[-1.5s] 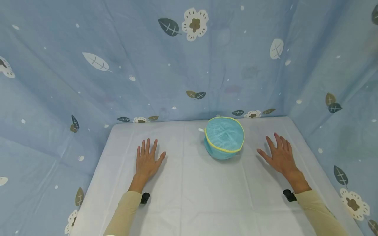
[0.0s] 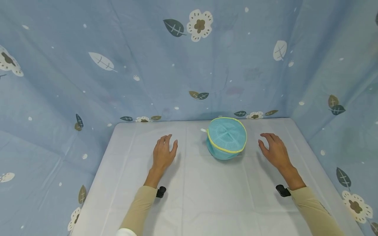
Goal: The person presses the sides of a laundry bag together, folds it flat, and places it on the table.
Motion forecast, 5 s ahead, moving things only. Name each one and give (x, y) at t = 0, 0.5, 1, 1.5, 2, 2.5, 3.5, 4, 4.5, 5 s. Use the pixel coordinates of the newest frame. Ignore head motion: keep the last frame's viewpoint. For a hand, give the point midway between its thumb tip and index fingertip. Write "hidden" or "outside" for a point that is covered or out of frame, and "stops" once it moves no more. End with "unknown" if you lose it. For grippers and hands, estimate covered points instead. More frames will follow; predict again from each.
turquoise mesh laundry bag with yellow trim: (227, 137) (227, 137) (227, 137) (227, 137) (227, 137) (226, 137) (222, 142) (220, 147) (218, 153) (217, 159)
left hand: (172, 139) (180, 136) (190, 134) (200, 133) (208, 133) (208, 134) (203, 140) (200, 144) (198, 150) (196, 156)
right hand: (261, 139) (256, 136) (253, 133) (247, 131) (245, 130) (244, 131) (240, 137) (238, 142) (237, 148) (235, 154)

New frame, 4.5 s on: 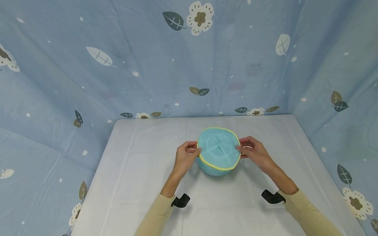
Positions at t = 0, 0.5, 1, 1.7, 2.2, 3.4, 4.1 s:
turquoise mesh laundry bag with yellow trim: (219, 150) (217, 156) (216, 157) (215, 159) (214, 160) stops
left hand: (198, 147) (196, 153) (196, 154) (195, 157) (196, 159) (204, 163) (205, 164)
right hand: (238, 145) (236, 151) (234, 152) (232, 155) (231, 157) (223, 162) (221, 163)

